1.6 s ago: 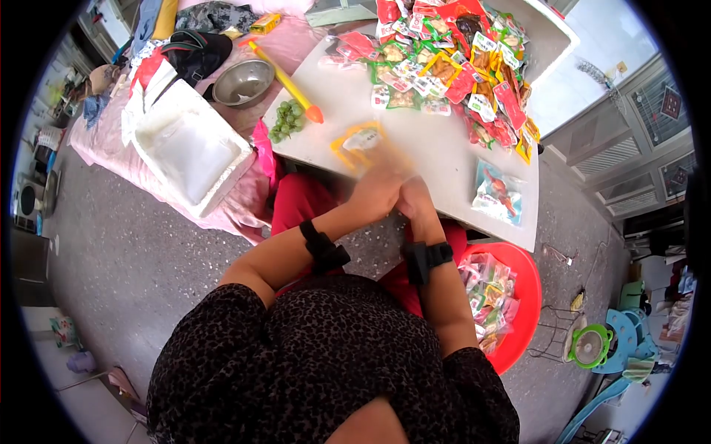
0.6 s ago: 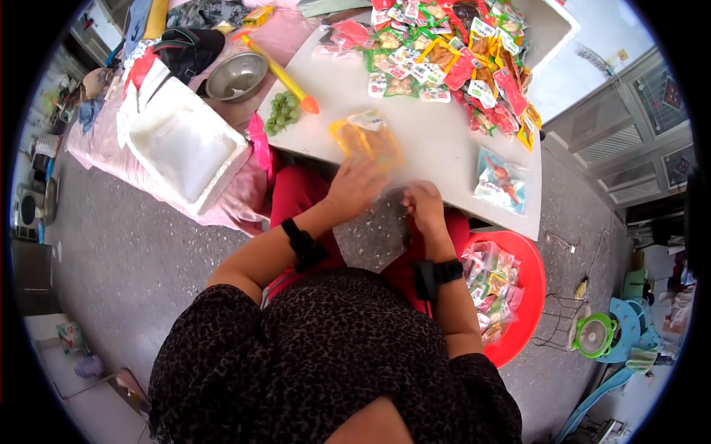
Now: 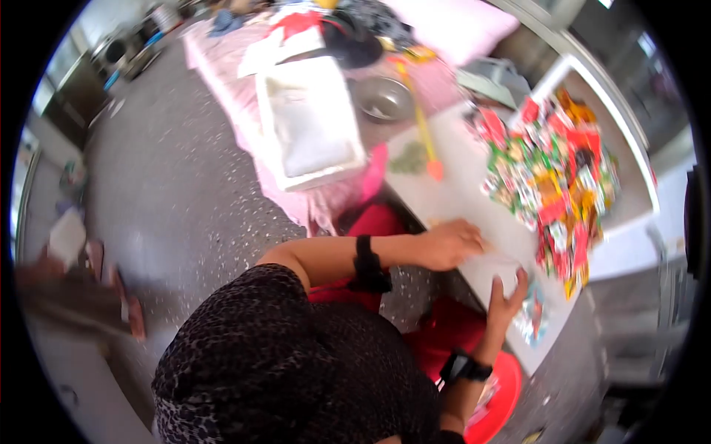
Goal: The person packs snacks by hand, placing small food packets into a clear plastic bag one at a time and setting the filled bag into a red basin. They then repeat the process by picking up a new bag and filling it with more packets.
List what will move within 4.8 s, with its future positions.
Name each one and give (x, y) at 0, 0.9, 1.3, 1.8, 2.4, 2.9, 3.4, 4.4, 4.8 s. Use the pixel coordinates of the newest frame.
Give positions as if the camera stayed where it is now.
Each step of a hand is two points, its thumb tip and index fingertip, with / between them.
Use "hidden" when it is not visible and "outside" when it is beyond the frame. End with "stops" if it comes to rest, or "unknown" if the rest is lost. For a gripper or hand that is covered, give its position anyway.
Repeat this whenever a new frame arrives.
clear bag with yellow snack packets: (472, 244) (435, 303) (466, 319) (502, 374) (465, 422) outside (453, 431) hidden hidden
left hand: (466, 260)/(479, 255) (449, 286)/(449, 284) (392, 261)/(397, 252) (391, 263)/(399, 256) (394, 264)/(401, 257) (391, 262)/(398, 255) (392, 263)/(399, 257) (323, 147)/(318, 141) (321, 138)/(322, 136)
right hand: (497, 280)/(519, 271) (467, 309)/(470, 309) (498, 342)/(500, 346) (509, 388)/(508, 386) (463, 424)/(461, 425) outside (448, 440)/(446, 440) (466, 325)/(469, 322) (467, 325)/(470, 322)

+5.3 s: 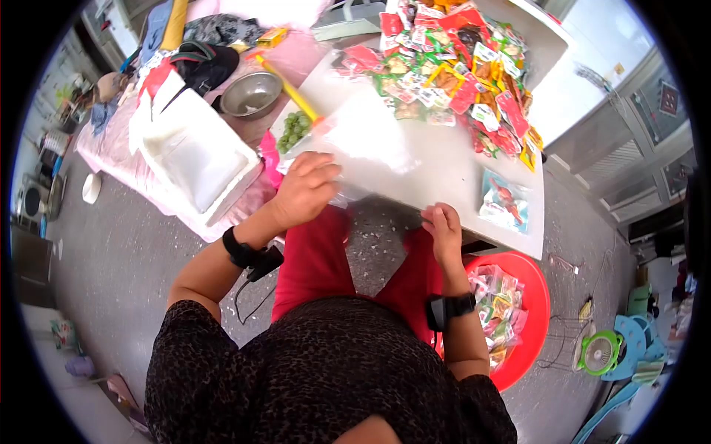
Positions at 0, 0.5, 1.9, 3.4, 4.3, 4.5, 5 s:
clear plastic bag: (361, 139) (388, 161) (383, 163) (389, 145) (388, 151) (389, 149) (389, 161)
green snack packet: hidden (430, 113) (430, 113) (430, 113) (461, 172) (467, 179) (444, 194)
left hand: (326, 191)/(334, 186) (363, 187)/(366, 183) (405, 187)/(404, 190) (392, 174)/(395, 169) (409, 180)/(407, 177) (410, 178)/(408, 174) (421, 181)/(420, 179)
right hand: (438, 209)/(434, 205) (430, 194)/(428, 193) (413, 181)/(408, 182) (441, 127)/(444, 127) (481, 180)/(476, 167) (486, 190)/(483, 175) (463, 192)/(459, 185)

